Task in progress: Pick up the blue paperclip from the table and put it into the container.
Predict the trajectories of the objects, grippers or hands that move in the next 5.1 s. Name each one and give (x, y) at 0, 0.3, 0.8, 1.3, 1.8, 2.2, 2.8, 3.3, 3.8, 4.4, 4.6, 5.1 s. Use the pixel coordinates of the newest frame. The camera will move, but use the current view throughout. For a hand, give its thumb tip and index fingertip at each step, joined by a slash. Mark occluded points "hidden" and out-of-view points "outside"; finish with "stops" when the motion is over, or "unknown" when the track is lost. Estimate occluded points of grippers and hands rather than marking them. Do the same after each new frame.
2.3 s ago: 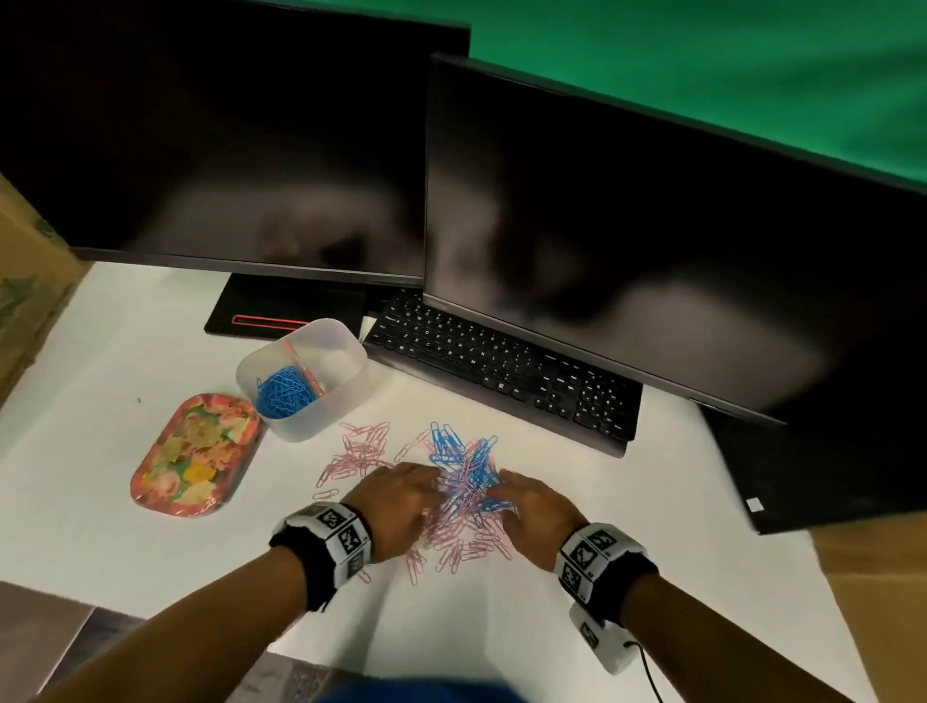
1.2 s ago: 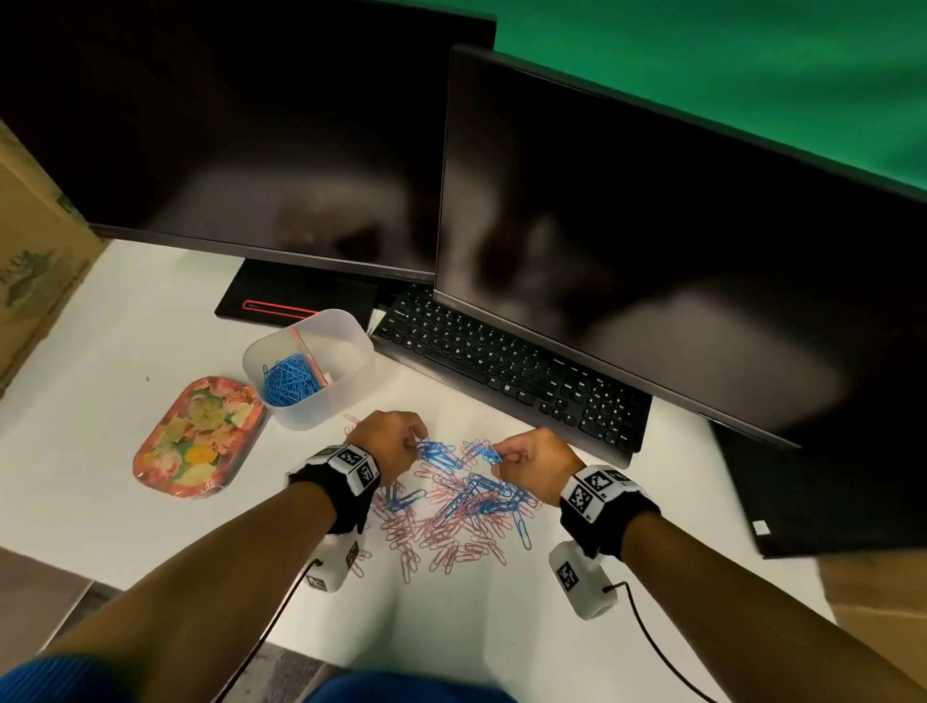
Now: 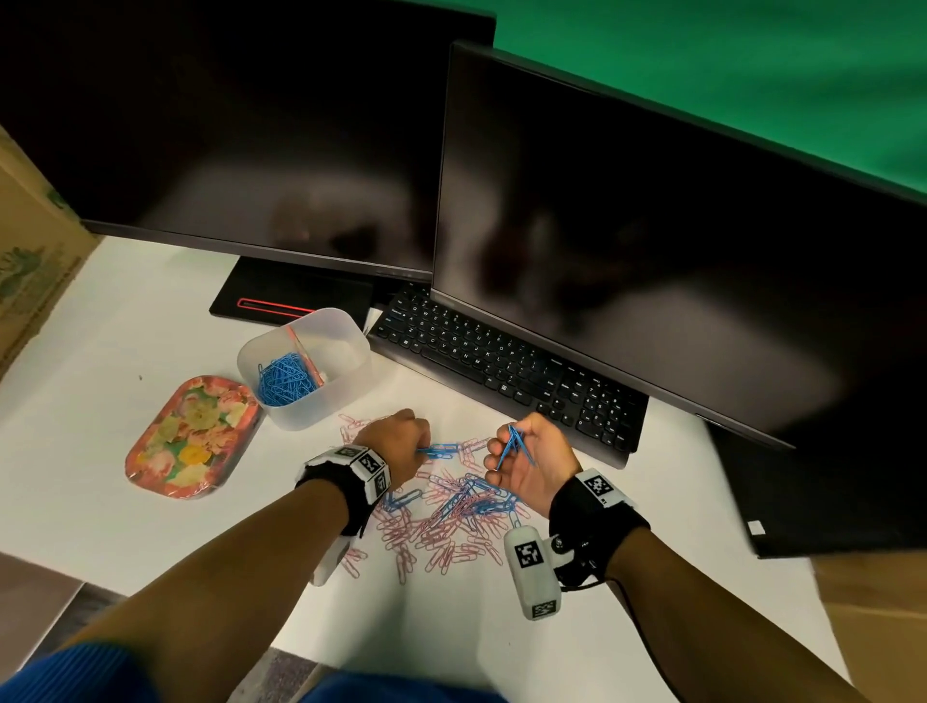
bunch of blue paperclips: (514, 445) (512, 448) (459, 422) (299, 354) hidden hidden hidden hidden hidden hidden hidden hidden
bunch of blue paperclips: (439, 452) (436, 446) (400, 408) hidden hidden hidden hidden hidden hidden hidden hidden hidden
bunch of blue paperclips: hidden hidden hidden hidden (446, 431) (446, 431) (442, 425) (438, 420) (421, 456) (439, 430) (442, 422) (416, 455)
bunch of blue paperclips: (401, 500) (401, 500) (401, 500) (401, 500) (401, 500) (401, 500) (401, 500) (401, 500) (401, 500) (389, 492) (385, 478) (358, 470)
left hand: (426, 450)/(426, 442) (426, 445)/(425, 444) (384, 423)/(391, 422) (252, 380)/(261, 382) (262, 355)/(268, 355) (381, 417)/(390, 418) (365, 477)/(359, 472) (373, 470)/(372, 464) (362, 459)/(383, 449) (384, 486)/(378, 488) (374, 480)/(379, 483) (350, 464)/(370, 464)
right hand: (510, 430)/(507, 442) (512, 434)/(508, 446) (450, 399)/(439, 418) (281, 336)/(275, 350) (414, 370)/(406, 371) (482, 426)/(465, 422) (466, 429)/(448, 419) (445, 426)/(425, 424) (416, 464)/(411, 451) (429, 439)/(423, 447) (447, 432)/(431, 422) (419, 456)/(420, 445)

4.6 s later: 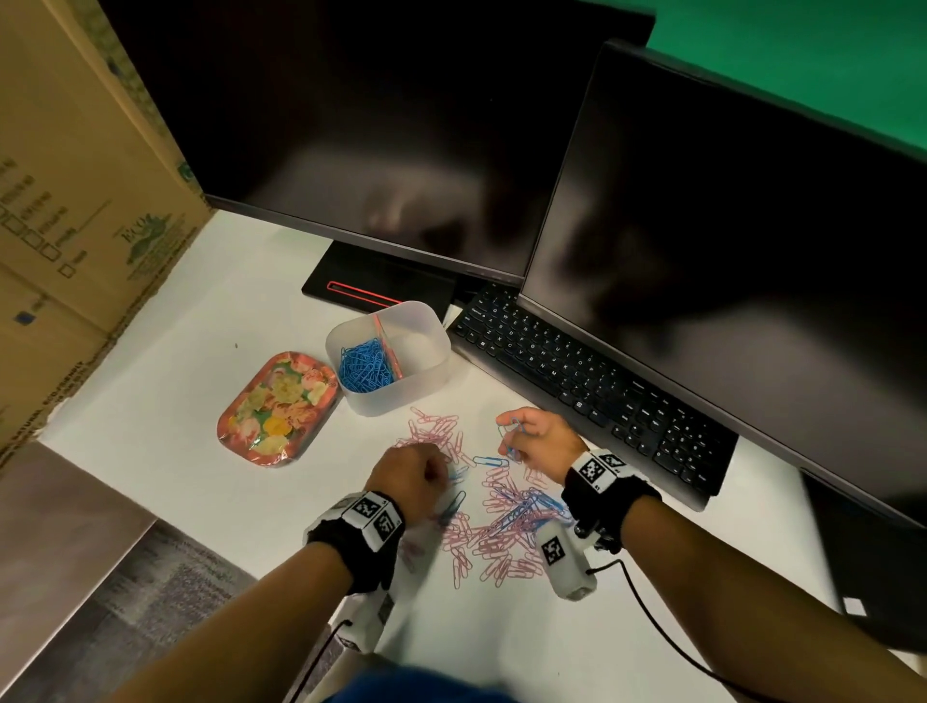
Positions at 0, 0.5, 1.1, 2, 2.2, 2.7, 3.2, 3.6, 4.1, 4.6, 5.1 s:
bunch of blue paperclips: (513, 431) (481, 459) (457, 427) (413, 368) (381, 352) hidden hidden hidden hidden hidden hidden
bunch of blue paperclips: (450, 478) (427, 467) (408, 425) (377, 355) (347, 358) hidden hidden hidden hidden hidden hidden
blue paperclip: hidden hidden hidden hidden hidden (375, 453) (383, 455) (354, 370) hidden hidden hidden
bunch of blue paperclips: hidden hidden hidden hidden hidden hidden (567, 515) (567, 515) (567, 515) (556, 511) (585, 503)
left hand: (439, 479)/(445, 483) (420, 459)/(439, 463) (453, 494)/(458, 496) (374, 353)/(389, 346) (350, 322)/(356, 327) (362, 378)/(369, 381) (370, 446)/(373, 452) (359, 376)/(361, 369) (493, 481)/(500, 481) (478, 502)/(480, 499) (486, 483)/(509, 467)
right hand: (516, 441)/(502, 429) (486, 461)/(486, 450) (498, 463)/(479, 449) (400, 350)/(396, 354) (376, 336)/(371, 329) (478, 361)/(467, 361) (568, 467)/(558, 466) (574, 484)/(565, 483) (592, 522)/(576, 498) (567, 522)/(562, 528) (589, 530)/(575, 501)

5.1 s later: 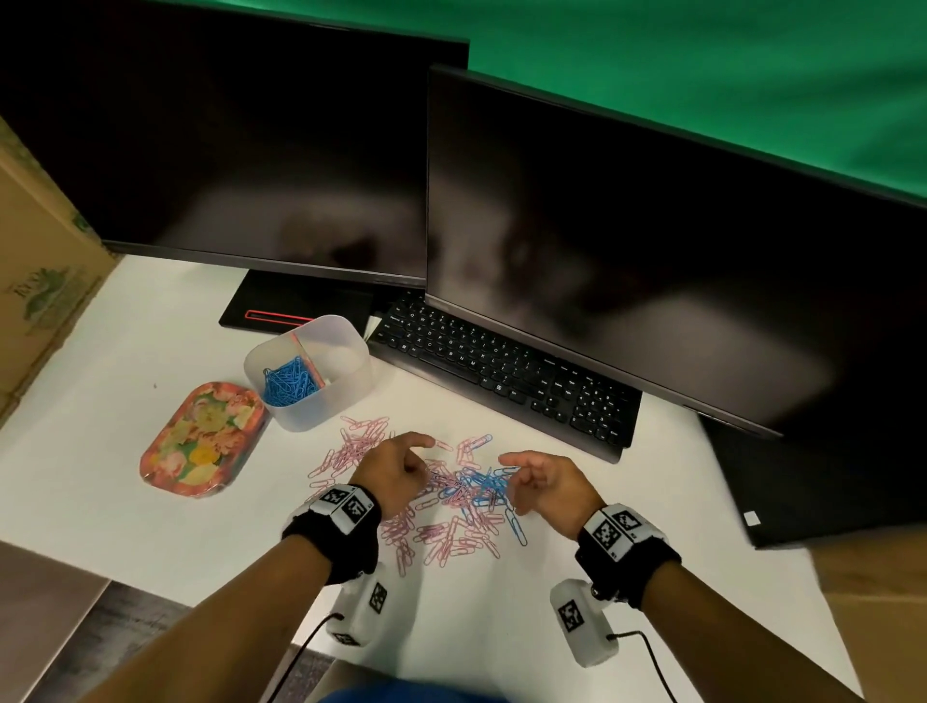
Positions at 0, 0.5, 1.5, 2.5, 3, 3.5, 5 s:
bunch of blue paperclips: (466, 484) (468, 477) (456, 450) (465, 439) (465, 456) (465, 473) (444, 454)
bunch of blue paperclips: (508, 471) (538, 455) (536, 462) (508, 468) (507, 472) hidden (505, 480)
left hand: (418, 472)/(437, 452) (454, 479)/(459, 478) (458, 438)/(466, 441) (447, 458)/(483, 447) (475, 474)/(486, 479) (448, 471)/(465, 466) (455, 430)/(456, 443)
right hand: (516, 496)/(499, 472) (541, 469)/(536, 462) (538, 464)/(532, 459) (518, 469)/(507, 463) (526, 476)/(506, 461) (535, 469)/(518, 468) (511, 487)/(508, 490)

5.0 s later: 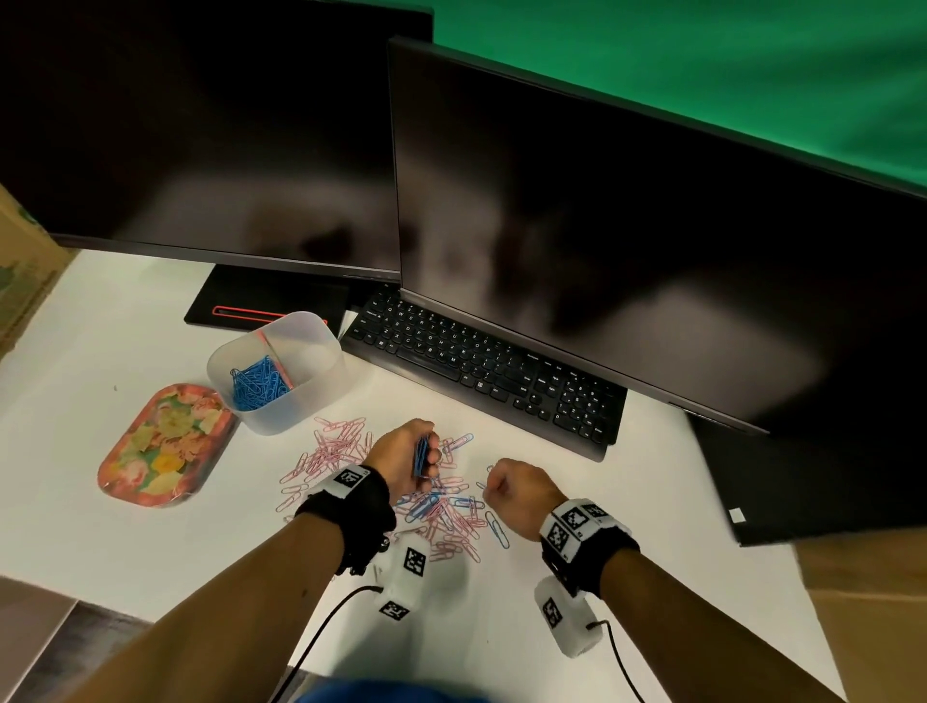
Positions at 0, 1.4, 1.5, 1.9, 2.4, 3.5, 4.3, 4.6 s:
bunch of blue paperclips: (422, 457) (453, 469) (448, 466) (427, 454) (401, 439) hidden hidden hidden
bunch of blue paperclips: (485, 483) (495, 529) (494, 528) (493, 510) (492, 483) hidden hidden hidden
bunch of blue paperclips: hidden hidden hidden hidden hidden (408, 493) (403, 481) (389, 452)
bunch of blue paperclips: hidden hidden hidden hidden hidden (424, 492) (415, 481) (477, 448)
left hand: (432, 432)/(433, 446) (466, 457)/(473, 462) (480, 457)/(471, 472) (476, 502)/(479, 502) (415, 453)/(427, 436) (337, 445)/(347, 446) (392, 488)/(389, 488) (385, 471)/(391, 447)
right hand: (492, 489)/(489, 493) (512, 532)/(513, 517) (511, 529)/(507, 511) (516, 531)/(506, 515) (468, 498)/(472, 513) (413, 415)/(400, 422) (429, 491)/(422, 497) (482, 466)/(476, 446)

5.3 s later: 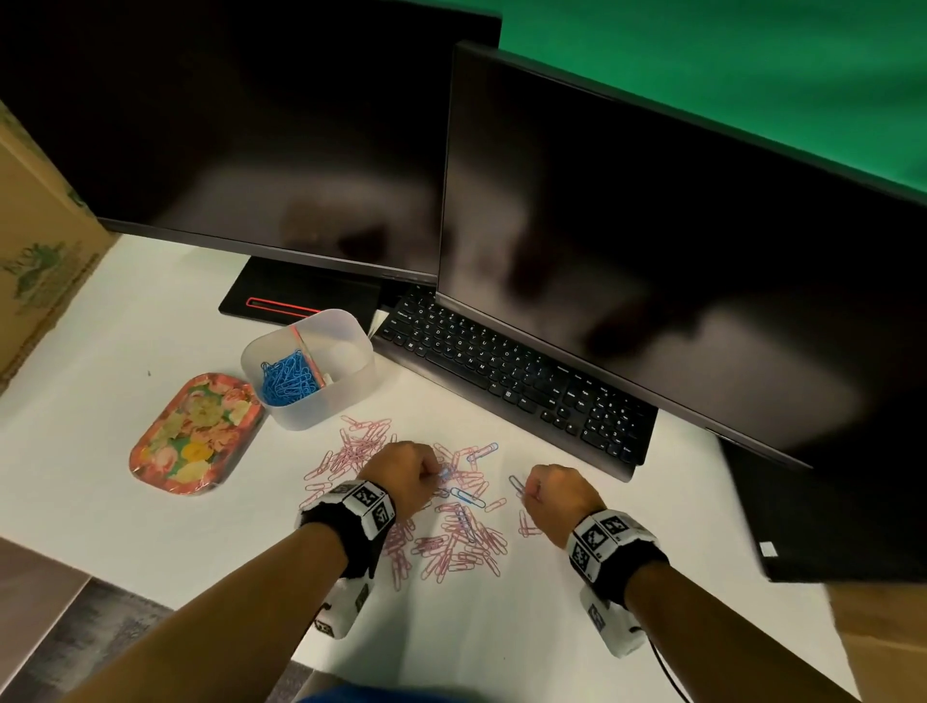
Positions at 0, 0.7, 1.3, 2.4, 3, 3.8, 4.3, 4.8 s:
bunch of blue paperclips: (443, 474) (431, 459) (430, 469) (397, 461) (429, 492) (437, 457) (395, 437) (378, 449)
bunch of blue paperclips: (519, 486) (551, 511) (514, 480) (513, 433) (511, 449) (525, 455) (496, 470) (462, 495)
left hand: (437, 474)/(437, 478) (427, 455)/(418, 449) (420, 472)/(417, 469) (404, 434)/(407, 455) (429, 489)/(437, 486) (460, 458)/(454, 472) (419, 435)/(427, 440) (383, 439)/(385, 439)
right hand: (530, 489)/(529, 493) (529, 530)/(538, 534) (522, 481)/(526, 481) (493, 445)/(496, 440) (503, 456)/(499, 462) (500, 476)/(495, 476) (486, 476)/(483, 475) (471, 495)/(465, 488)

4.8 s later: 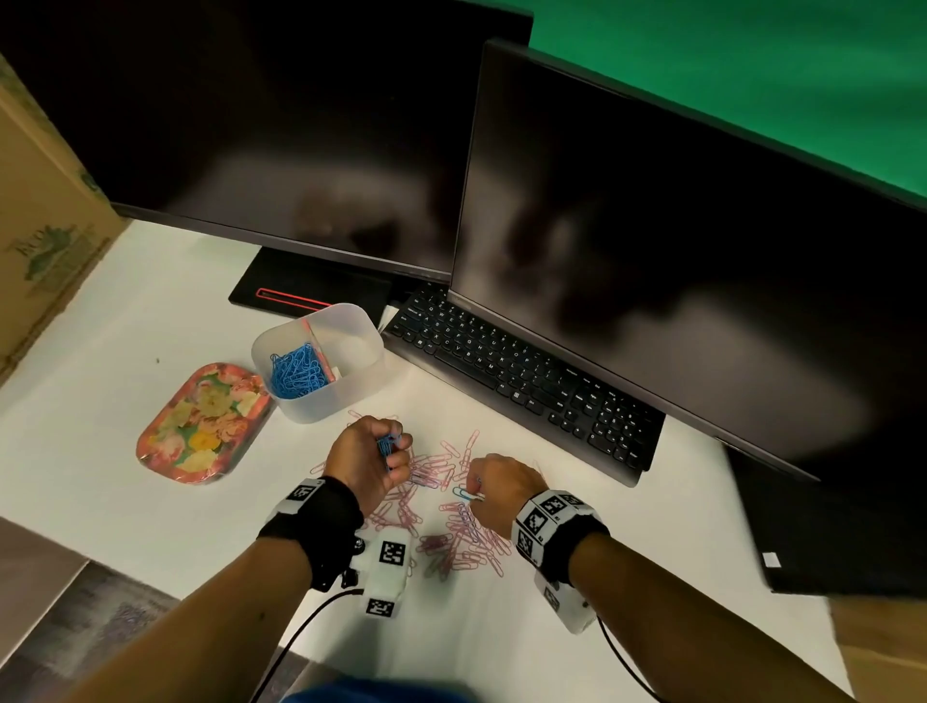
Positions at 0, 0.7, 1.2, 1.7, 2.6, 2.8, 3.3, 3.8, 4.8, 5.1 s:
bunch of blue paperclips: (387, 445) (338, 424) (274, 368) hidden hidden hidden hidden hidden hidden hidden
bunch of blue paperclips: (468, 494) (449, 434) (295, 363) hidden hidden hidden hidden hidden hidden hidden
blue paperclip: hidden hidden hidden hidden (416, 486) (426, 482) (434, 474) (422, 461) (401, 451) (381, 439)
left hand: (391, 435)/(394, 436) (349, 377)/(361, 394) (261, 307)/(273, 325) (411, 470)/(427, 464) (397, 453)/(411, 446) (424, 485)/(433, 478) (423, 475)/(426, 474) (416, 461)/(426, 457) (389, 457)/(398, 457) (369, 442)/(379, 441)
right hand: (476, 495)/(471, 488) (429, 447)/(429, 452) (293, 340)/(283, 339) (462, 474)/(454, 476) (439, 475)/(426, 476) (454, 475)/(440, 472) (462, 518)/(471, 509) (478, 527)/(470, 525) (478, 497)/(463, 476) (469, 496)/(455, 476)

